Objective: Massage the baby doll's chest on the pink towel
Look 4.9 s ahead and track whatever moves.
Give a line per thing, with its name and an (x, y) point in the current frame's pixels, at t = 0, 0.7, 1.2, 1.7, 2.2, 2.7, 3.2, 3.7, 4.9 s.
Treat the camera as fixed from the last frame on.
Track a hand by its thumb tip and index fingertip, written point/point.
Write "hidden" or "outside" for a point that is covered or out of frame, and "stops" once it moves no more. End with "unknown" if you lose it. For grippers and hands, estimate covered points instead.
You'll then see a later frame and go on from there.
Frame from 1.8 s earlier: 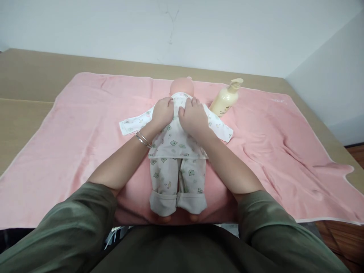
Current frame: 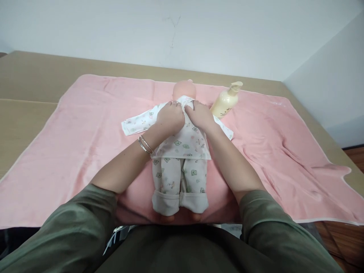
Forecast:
left hand: (180, 111)/(182, 110) (180, 113)/(181, 113) (177, 103)/(178, 108) (178, 103)/(177, 108) (179, 109)/(176, 112) (177, 106)/(176, 110) (180, 107)/(176, 113) (178, 105)/(177, 106) (180, 111)/(179, 112)
right hand: (187, 104)/(190, 104) (186, 105)/(190, 106) (182, 113)/(186, 105) (183, 108)/(187, 101) (183, 107)/(187, 108) (183, 111)/(187, 112) (185, 108)/(190, 104) (183, 107)/(190, 100) (185, 107)/(189, 104)

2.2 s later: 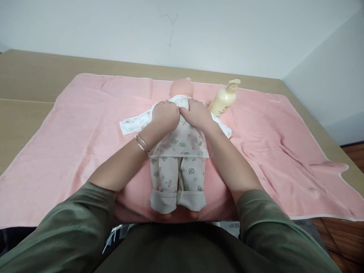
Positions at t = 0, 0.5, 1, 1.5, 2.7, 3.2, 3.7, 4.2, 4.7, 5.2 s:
right hand: (181, 106)/(185, 106) (181, 109)/(185, 110) (182, 106)/(188, 102) (181, 105)/(188, 98) (183, 105)/(187, 102) (184, 104)/(187, 103) (182, 109)/(186, 107) (181, 106)/(186, 100) (183, 105)/(187, 101) (183, 106)/(186, 105)

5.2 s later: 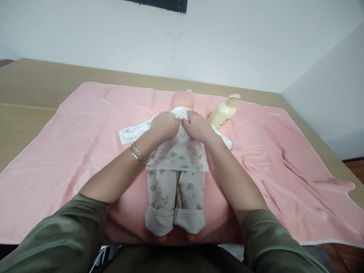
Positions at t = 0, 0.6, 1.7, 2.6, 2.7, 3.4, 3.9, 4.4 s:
left hand: (178, 118)/(174, 124) (176, 114)/(175, 121) (177, 113)/(177, 119) (175, 114)/(175, 121) (176, 115)/(175, 122) (178, 120)/(176, 124) (174, 110)/(176, 111) (175, 112)/(177, 111)
right hand: (183, 117)/(186, 116) (183, 119)/(186, 117) (182, 117)/(188, 109) (180, 122)/(186, 116) (181, 119)/(185, 116) (184, 116)/(186, 115) (180, 120)/(184, 111) (181, 115)/(187, 109)

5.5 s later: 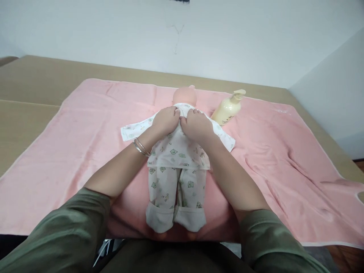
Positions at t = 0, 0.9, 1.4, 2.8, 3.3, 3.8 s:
left hand: (177, 110)/(178, 117) (182, 119)/(182, 113) (174, 107)/(176, 112) (137, 73)/(143, 69) unknown
right hand: (182, 116)/(188, 114) (188, 110)/(190, 117) (177, 122)/(181, 109) (162, 135)/(146, 110) unknown

